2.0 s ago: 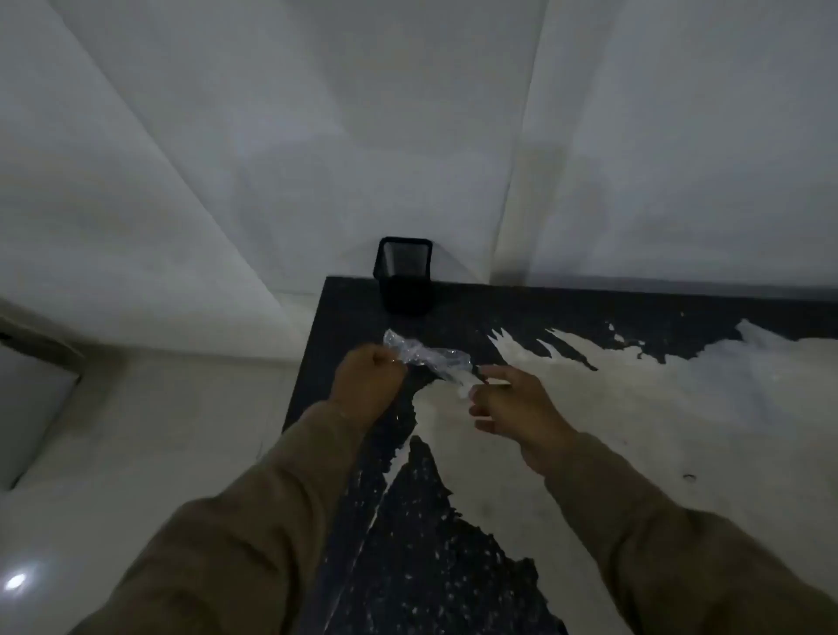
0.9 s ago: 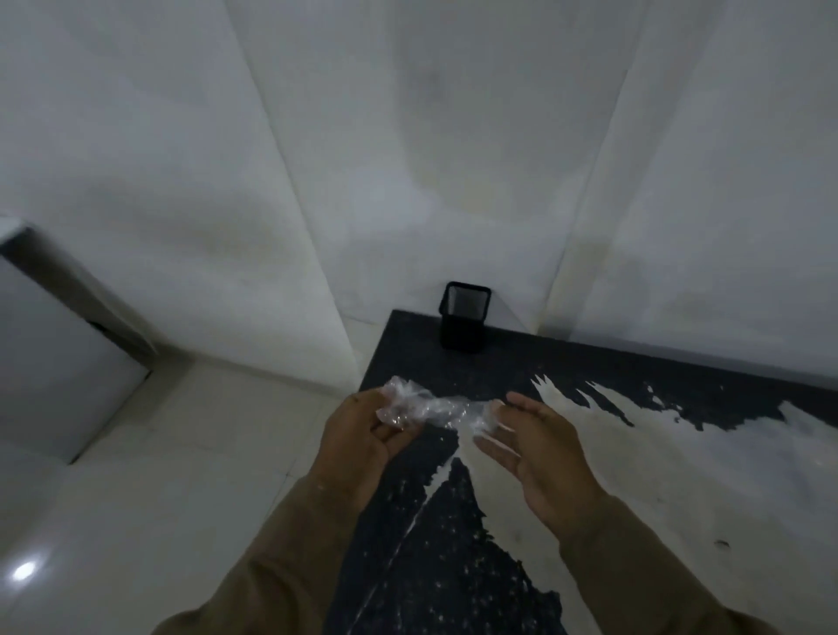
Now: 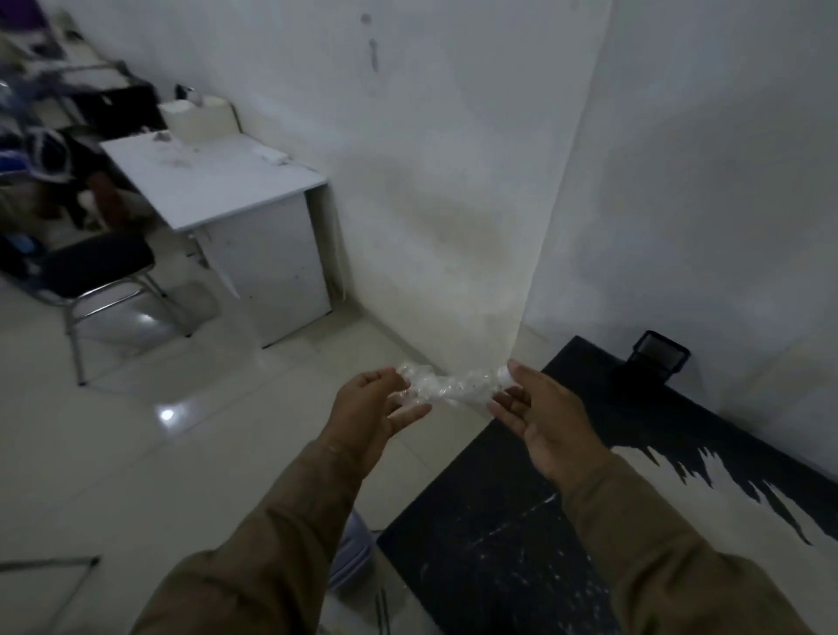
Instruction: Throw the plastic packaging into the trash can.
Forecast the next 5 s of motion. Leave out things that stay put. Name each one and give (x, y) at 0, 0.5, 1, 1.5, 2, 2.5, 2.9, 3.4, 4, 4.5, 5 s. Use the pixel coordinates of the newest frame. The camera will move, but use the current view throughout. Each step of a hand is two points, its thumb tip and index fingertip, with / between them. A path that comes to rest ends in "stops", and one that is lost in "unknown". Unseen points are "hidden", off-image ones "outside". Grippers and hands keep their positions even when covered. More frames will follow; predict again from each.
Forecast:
crushed clear plastic bottle with white cap: (452, 386) (313, 442) (244, 545) (300, 613) (327, 630) (344, 559) (361, 537) (363, 551) (351, 543) (343, 559) (343, 559)
lavender trash can swing lid: hidden (337, 541) (337, 541) (337, 541) (337, 541) (337, 541) (337, 541) (338, 532) (334, 522) stops
left hand: (405, 380)/(406, 373) (239, 465)/(236, 462) (173, 608)/(160, 585) outside outside (314, 575)/(312, 567) (305, 530)/(295, 532) (303, 520)/(304, 523) (307, 538)/(308, 528) stops
right hand: (505, 368)/(500, 370) (350, 428)/(358, 407) (265, 550)/(270, 537) outside/(338, 614) outside (356, 564)/(368, 546) (365, 539)/(376, 521) (366, 548)/(379, 530) (341, 546)/(351, 532) (357, 617)/(355, 610) outside

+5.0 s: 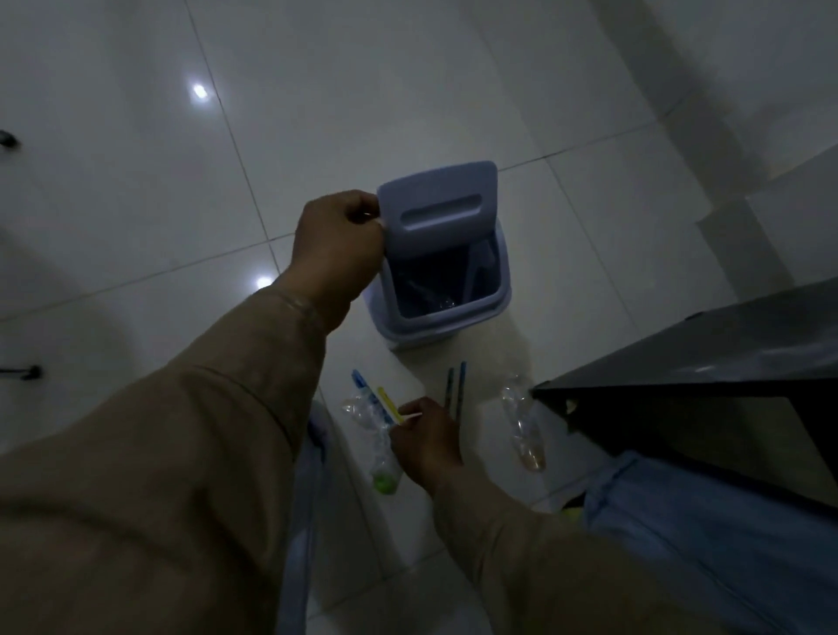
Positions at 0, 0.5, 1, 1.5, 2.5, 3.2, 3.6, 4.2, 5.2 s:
crushed clear plastic bottle with green cap: (376, 443) (375, 436) (379, 426) (475, 354) (448, 290) (448, 290) (448, 290) (448, 290) hidden
crushed clear plastic bottle with yellowish end: (522, 426) (522, 426) (522, 426) (522, 426) (522, 426) (519, 414) (525, 402) (539, 342) (446, 290)
lavender trash can swing lid: (439, 209) (434, 211) (437, 207) (427, 206) (439, 213) (439, 212) (448, 216) (453, 219) (457, 221)
left hand: (384, 224)/(400, 204) (370, 230)/(386, 215) (372, 224)/(387, 210) (374, 219)/(385, 201) (389, 207)/(393, 186) (399, 226)/(396, 188) (405, 221)/(399, 185) (406, 215)/(418, 183) (400, 215)/(400, 190)
right hand: (396, 427)/(400, 415) (372, 428)/(388, 409) (375, 415)/(385, 396) (476, 359)/(497, 336) (523, 353)/(521, 328) (514, 404)/(531, 388) (513, 404)/(534, 388) (525, 350)/(544, 332) (511, 265)/(533, 211)

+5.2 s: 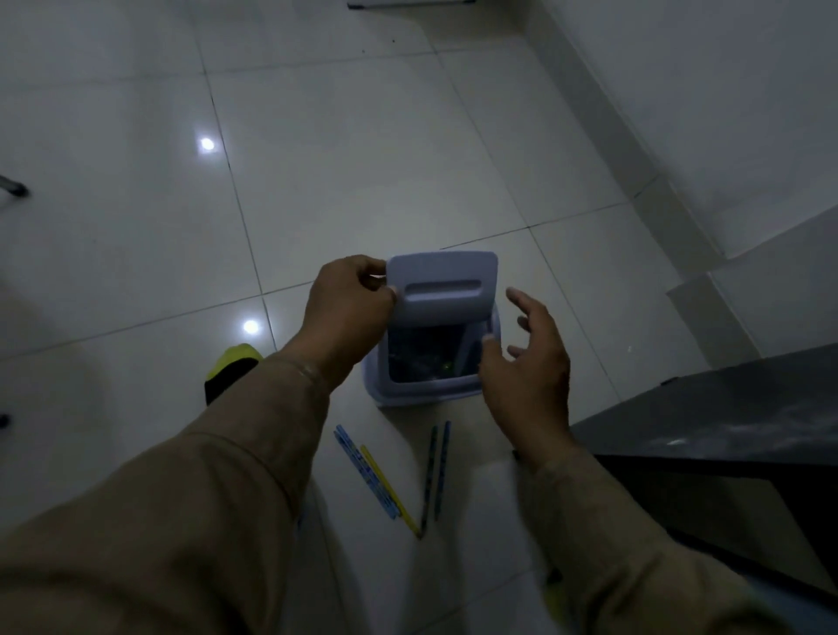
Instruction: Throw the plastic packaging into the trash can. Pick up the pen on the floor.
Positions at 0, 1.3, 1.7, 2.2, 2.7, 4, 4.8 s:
lavender trash can swing lid: (443, 288) (432, 329) (443, 324) stops
bunch of blue and yellow pencils: (397, 479) (397, 479) (397, 479) (397, 479) (376, 468) (363, 465) (341, 446)
left hand: (390, 286)/(390, 263) (371, 353)/(350, 323) (334, 493)/(334, 494) (344, 494)/(346, 496) (347, 476)/(351, 478) (374, 440)/(374, 451) (359, 445)/(370, 456)
right hand: (491, 335)/(511, 287) (457, 332)/(475, 303) (423, 480)/(424, 474) (412, 496)/(419, 488) (385, 486)/(395, 481) (374, 492)/(368, 491) (379, 434)/(374, 447)

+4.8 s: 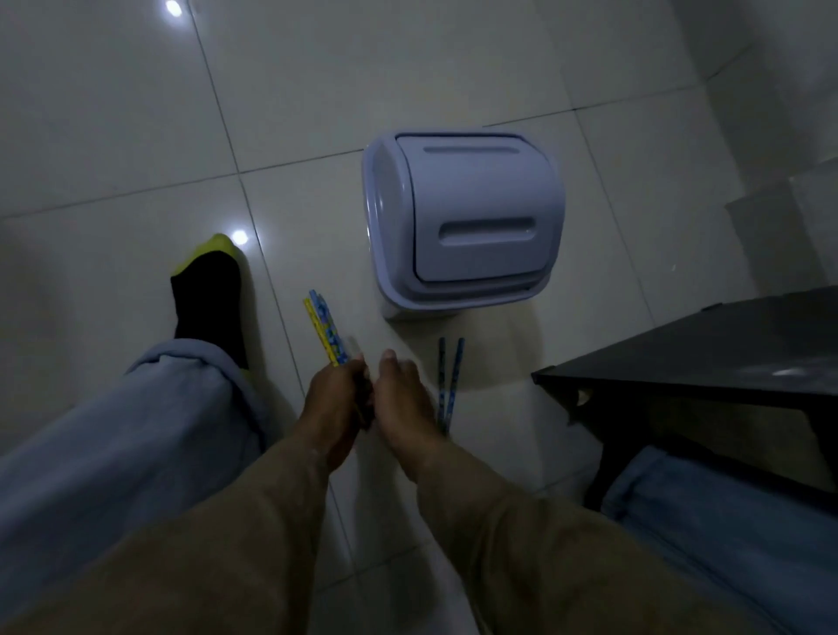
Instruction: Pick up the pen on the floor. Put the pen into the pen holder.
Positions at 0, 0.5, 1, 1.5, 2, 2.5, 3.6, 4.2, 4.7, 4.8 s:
bunch of blue and yellow pencils: (340, 360) (365, 387) (367, 379) (362, 370) (363, 367) (362, 351) (349, 364) hidden hidden hidden
left hand: (363, 360)/(375, 372) (380, 378)/(391, 395) (381, 360)/(392, 369) (368, 332)/(388, 356) (374, 332)/(393, 346) (370, 333)/(386, 342) (360, 325)/(371, 343) unknown
right hand: (387, 349)/(379, 363) (352, 340)/(345, 305) (441, 394)/(464, 393) (442, 395)/(444, 389) (365, 379)/(354, 363) (420, 365)/(380, 369) (364, 424)/(361, 410) unknown

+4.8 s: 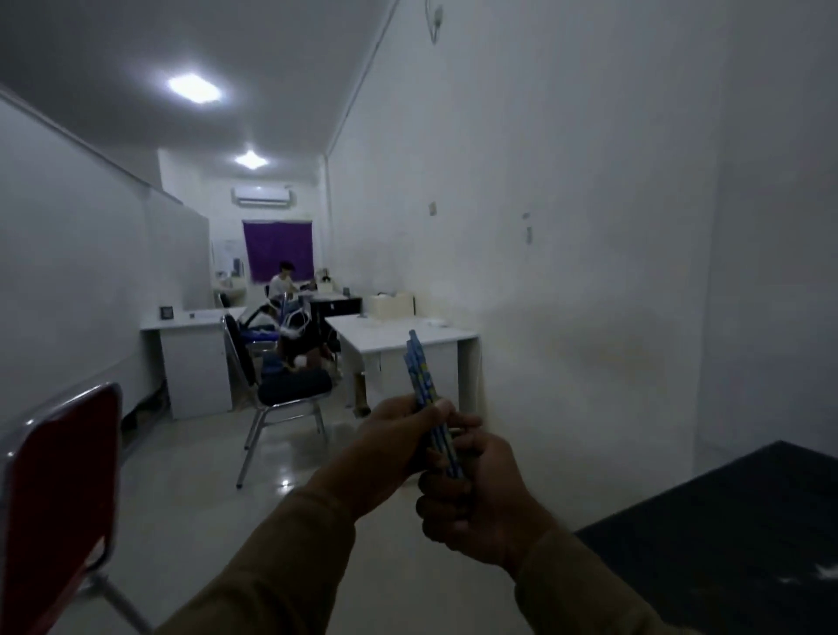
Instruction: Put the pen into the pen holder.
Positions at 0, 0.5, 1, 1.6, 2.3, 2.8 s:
bunch of blue and yellow pencils: (432, 403) (441, 302) (487, 283) (679, 268) outside outside
left hand: (445, 403)/(456, 419) (460, 297)/(468, 304) (507, 291)/(510, 302) (703, 286)/(710, 288) outside outside
right hand: (443, 439)/(439, 469) (463, 360)/(436, 368) (499, 329)/(493, 347) (661, 341)/(655, 332) outside outside

